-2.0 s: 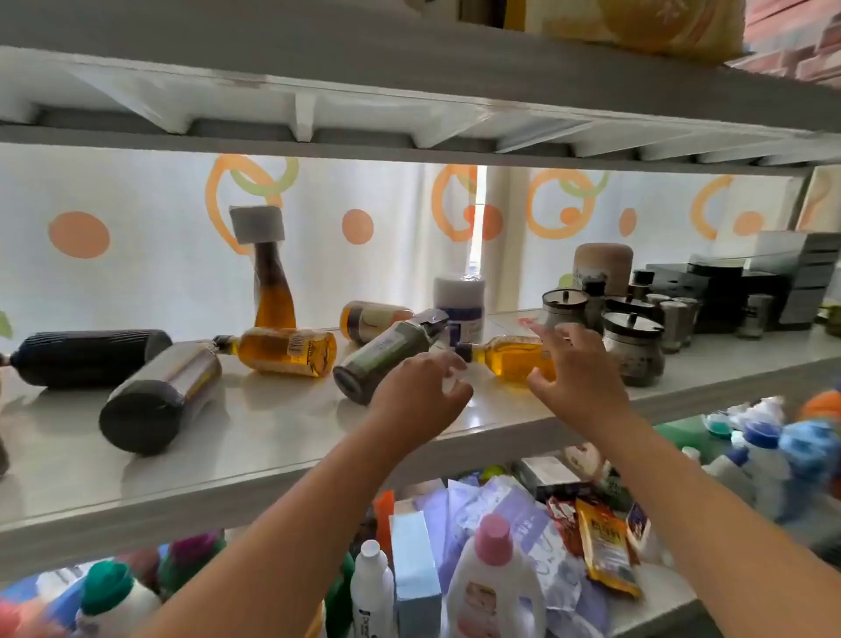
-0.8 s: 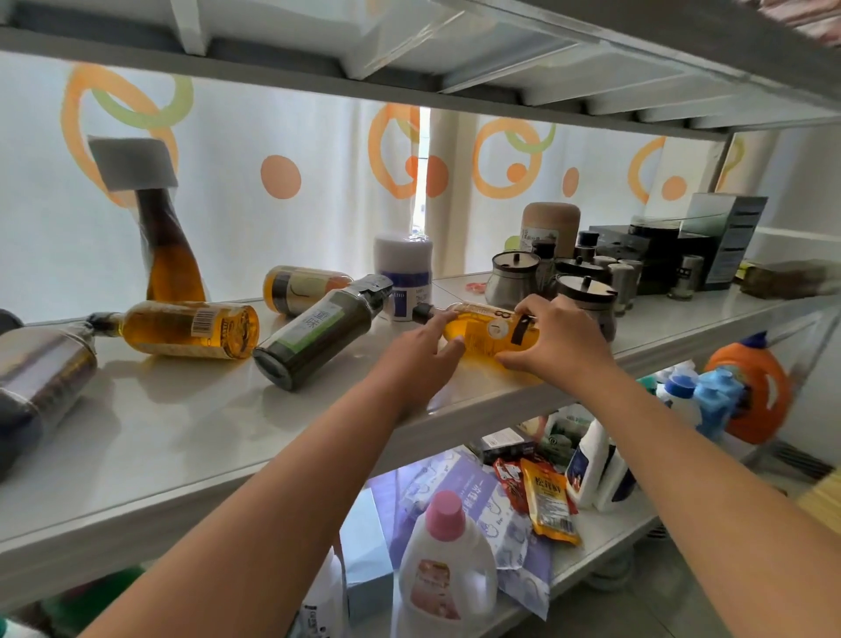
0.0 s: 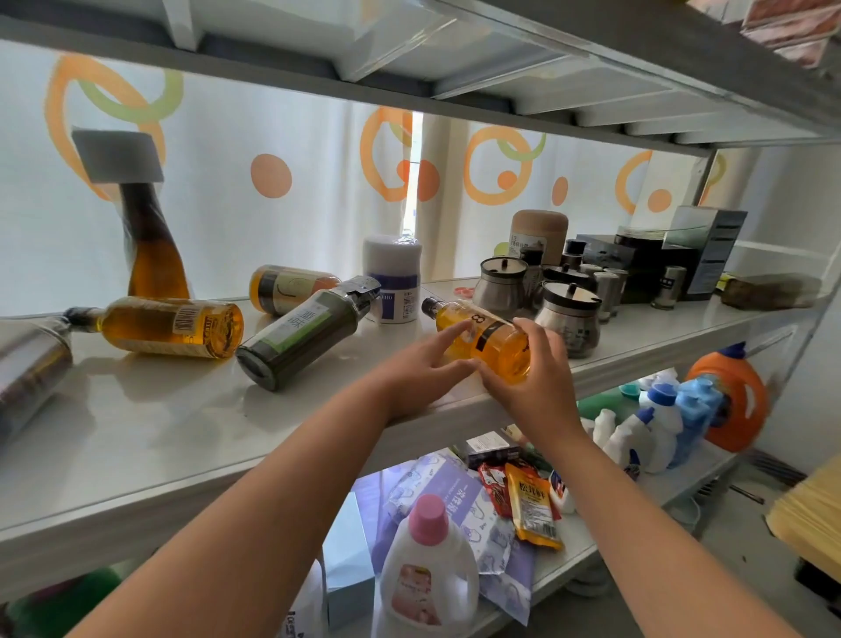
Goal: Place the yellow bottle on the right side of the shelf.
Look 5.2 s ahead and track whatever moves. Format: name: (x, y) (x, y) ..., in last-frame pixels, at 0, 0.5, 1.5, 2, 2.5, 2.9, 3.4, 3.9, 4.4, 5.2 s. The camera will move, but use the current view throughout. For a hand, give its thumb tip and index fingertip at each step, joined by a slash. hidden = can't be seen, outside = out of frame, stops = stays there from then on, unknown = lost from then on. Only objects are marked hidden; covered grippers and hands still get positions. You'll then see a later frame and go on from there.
yellow bottle with black cap: (164, 328) (164, 328) (164, 328) (164, 328) (155, 323) (142, 326) (164, 298) (228, 285) (366, 306) (430, 349)
left hand: (478, 360)/(473, 316) (477, 355)/(484, 319) (293, 286)/(294, 290) (149, 312)/(167, 322) (135, 322)/(139, 307) (163, 322)/(152, 294) (191, 313)/(162, 269) (238, 319)/(209, 274) (384, 350)/(356, 307) (450, 361)/(427, 327)
right hand: (473, 357)/(513, 311) (478, 365)/(512, 314) (346, 339)/(373, 275) (200, 315)/(209, 264) (171, 344)/(204, 314) (187, 331)/(197, 301) (189, 317)/(199, 269) (230, 339)/(238, 261) (354, 368)/(377, 297) (420, 382)/(440, 331)

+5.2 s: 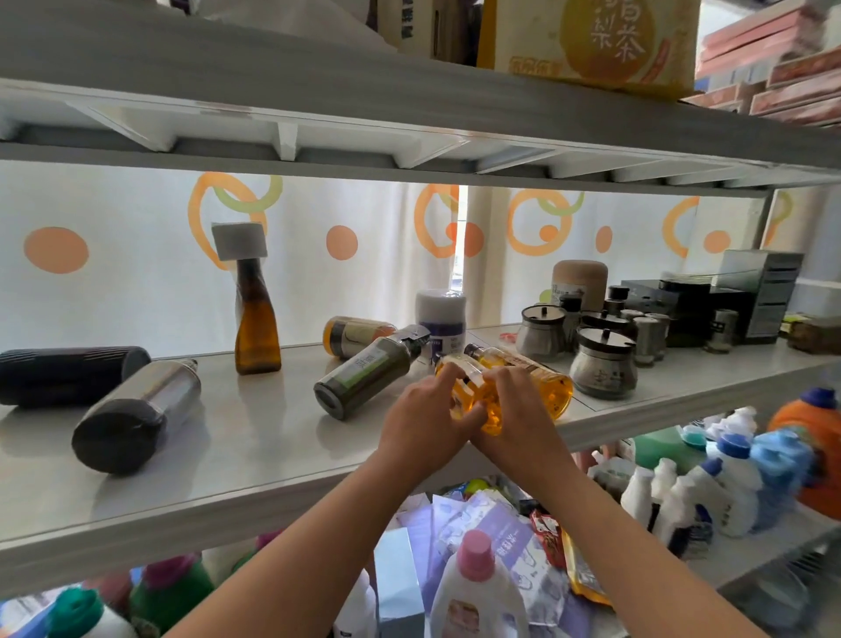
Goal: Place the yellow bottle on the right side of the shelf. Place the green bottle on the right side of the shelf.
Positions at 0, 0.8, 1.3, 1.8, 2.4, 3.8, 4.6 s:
green pump bottle: (369, 372) (369, 372) (369, 372) (369, 372) (368, 372) (395, 391) (403, 391)
left hand: (486, 398)/(467, 369) (488, 407)/(460, 371) (476, 392)/(443, 362) (352, 350)/(350, 346) (355, 387)/(344, 366) (418, 423)/(384, 395) (422, 427)/(400, 376)
right hand: (461, 415)/(477, 372) (462, 420)/(497, 373) (467, 424)/(496, 366) (392, 409)/(406, 370) (337, 407)/(356, 354) (409, 435)/(405, 385) (399, 433)/(411, 377)

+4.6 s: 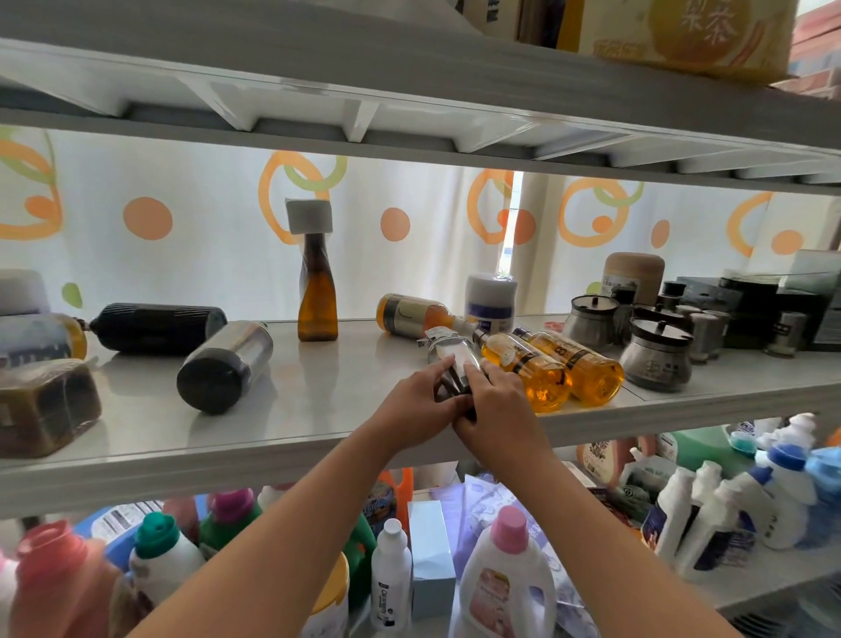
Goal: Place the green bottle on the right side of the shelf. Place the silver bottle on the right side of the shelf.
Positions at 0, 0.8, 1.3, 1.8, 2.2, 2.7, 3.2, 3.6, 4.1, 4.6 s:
silver bottle with black base: (226, 366) (226, 366) (226, 366) (226, 366) (227, 365) (257, 374) (333, 372) (377, 371) (407, 367) (415, 374)
left hand: (475, 397)/(454, 350) (471, 389)/(456, 350) (379, 363)/(387, 350) (222, 337)/(216, 312) (220, 354)/(223, 331) (256, 383)/(245, 342) (338, 391)/(314, 347) (384, 387)/(357, 347) (424, 391)/(391, 358) (424, 391)/(404, 338)
right hand: (454, 400)/(467, 350) (450, 404)/(471, 354) (371, 392)/(390, 357) (217, 401)/(253, 332) (226, 392)/(233, 331) (278, 400)/(265, 338) (362, 406)/(346, 346) (401, 400)/(384, 342) (416, 398)/(410, 341) (452, 405)/(453, 363)

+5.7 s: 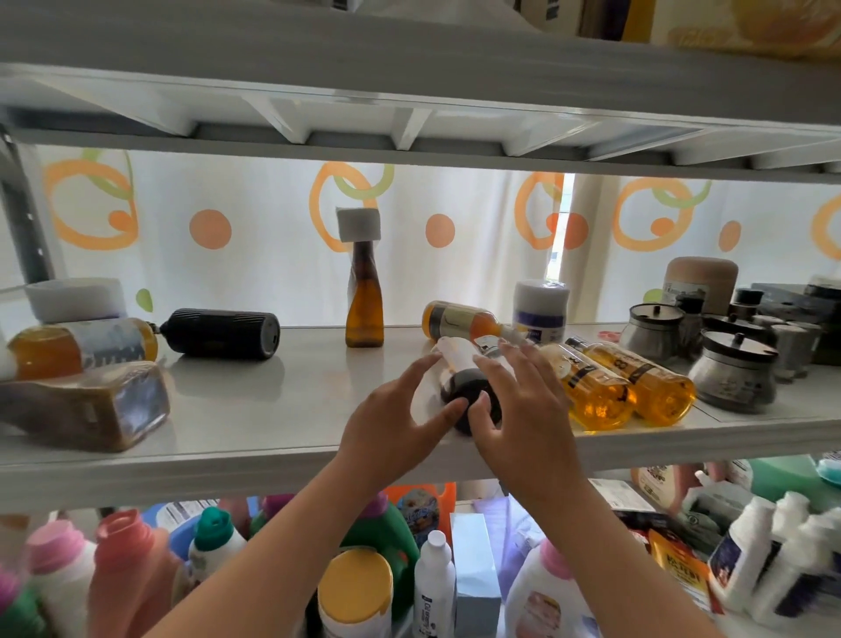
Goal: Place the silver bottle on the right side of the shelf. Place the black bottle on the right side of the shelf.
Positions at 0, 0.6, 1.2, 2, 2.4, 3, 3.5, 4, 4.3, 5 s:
black ribbed bottle: (221, 334) (221, 334) (221, 334) (235, 332) (279, 343) (329, 364) (382, 367) (397, 373) (397, 374) (410, 392)
left hand: (465, 398)/(441, 344) (284, 331)/(295, 321) (228, 326)/(223, 316) (253, 337)/(229, 314) (308, 363)/(262, 324) (352, 392)/(321, 340) (392, 403)/(375, 346) (393, 408)/(388, 347) (388, 409)/(388, 346) (335, 331)/(356, 333)
right hand: (476, 396)/(481, 358) (303, 377)/(306, 334) (238, 360)/(259, 305) (262, 346)/(270, 322) (299, 367)/(304, 327) (342, 390)/(350, 346) (366, 399)/(396, 353) (374, 445)/(422, 393) (369, 448)/(418, 396) (360, 350)/(397, 316)

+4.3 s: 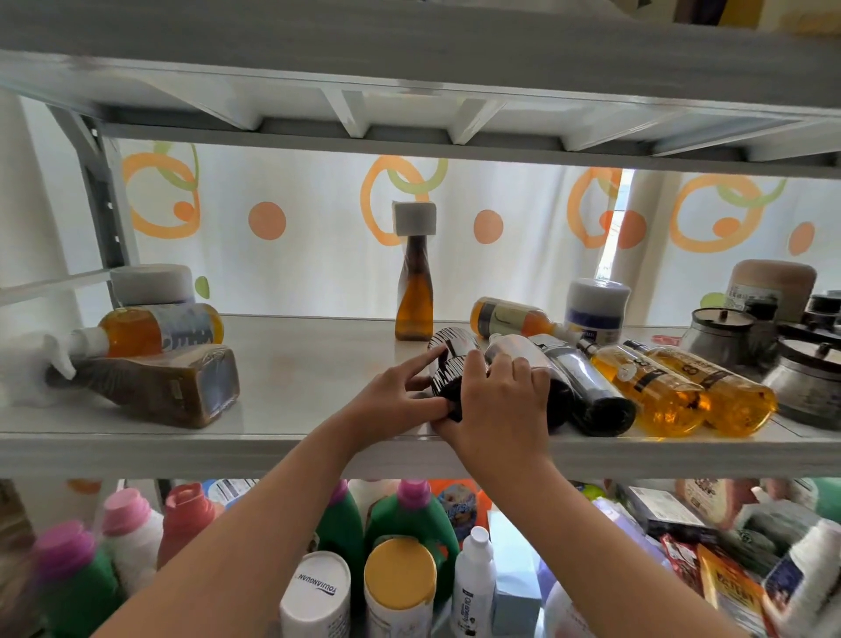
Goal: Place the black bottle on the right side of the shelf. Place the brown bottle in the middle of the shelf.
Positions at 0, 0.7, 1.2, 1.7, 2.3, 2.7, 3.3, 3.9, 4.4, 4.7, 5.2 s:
black ribbed bottle: (455, 368) (468, 385) stops
brown spray bottle with foam-wrapped top: (415, 275) (415, 275) (415, 275) (415, 272) (409, 274) (403, 286) (403, 305) (404, 319) (402, 320) stops
left hand: (451, 403)/(448, 340) (406, 323)/(419, 325) (395, 272)/(406, 280) (387, 286)/(394, 290) (393, 303)/(383, 302) (411, 334)/(390, 312) (411, 363)/(388, 332) (411, 386)/(384, 348) (411, 389)/(386, 352) (412, 389)/(386, 351) (259, 337)/(266, 346)
right hand: (431, 440)/(481, 392) (429, 342)/(463, 310) (410, 282)/(432, 272) (399, 274)/(421, 272) (392, 281)/(412, 284) (386, 292)/(407, 295) (384, 309)/(413, 312) (385, 327)/(423, 335) (383, 328)/(417, 341) (386, 328)/(417, 330) (284, 373)/(307, 352)

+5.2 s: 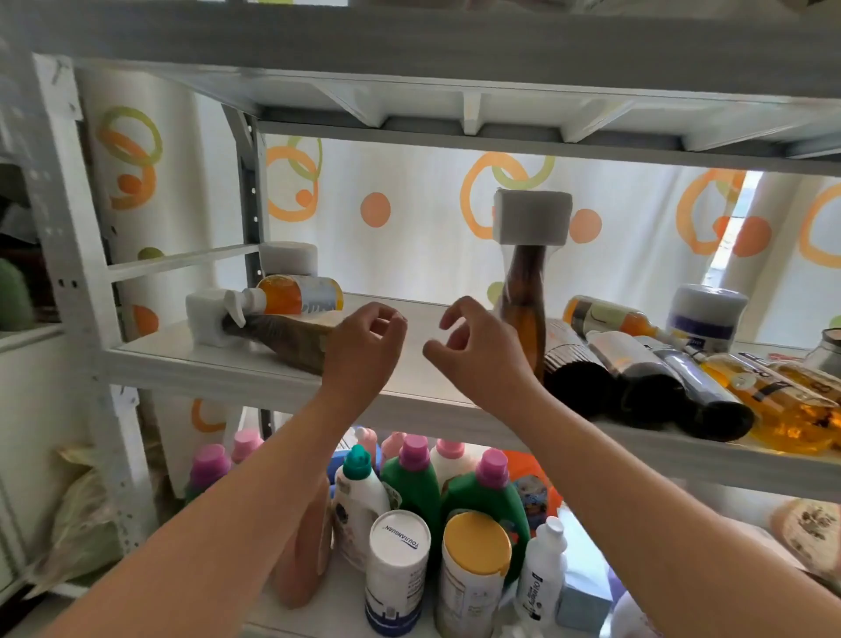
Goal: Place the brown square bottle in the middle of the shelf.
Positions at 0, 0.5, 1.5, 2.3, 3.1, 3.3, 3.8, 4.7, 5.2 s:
brown square spray bottle in plastic wrap: (286, 338) (296, 339) (313, 352) (336, 360) (363, 363) (374, 355) (410, 367) (439, 344) (442, 346)
orange spray bottle with white trigger: (293, 295) (293, 295) (305, 295) (316, 291) (307, 295) (317, 294) stops
left hand: (396, 307)/(398, 315) (240, 295)/(208, 278) (268, 276)/(252, 263) (290, 280)/(282, 273) (254, 278)/(244, 275) (311, 257)/(307, 264) (416, 307)/(404, 331) (434, 313)/(435, 317) (437, 320)/(450, 318)
right hand: (423, 337)/(441, 322) (306, 355)/(333, 301) (314, 360)/(343, 310) (334, 376)/(379, 331) (372, 401)/(412, 331) (379, 392)/(417, 320) (416, 406)/(422, 329) (427, 404)/(427, 342) (421, 404)/(434, 344)

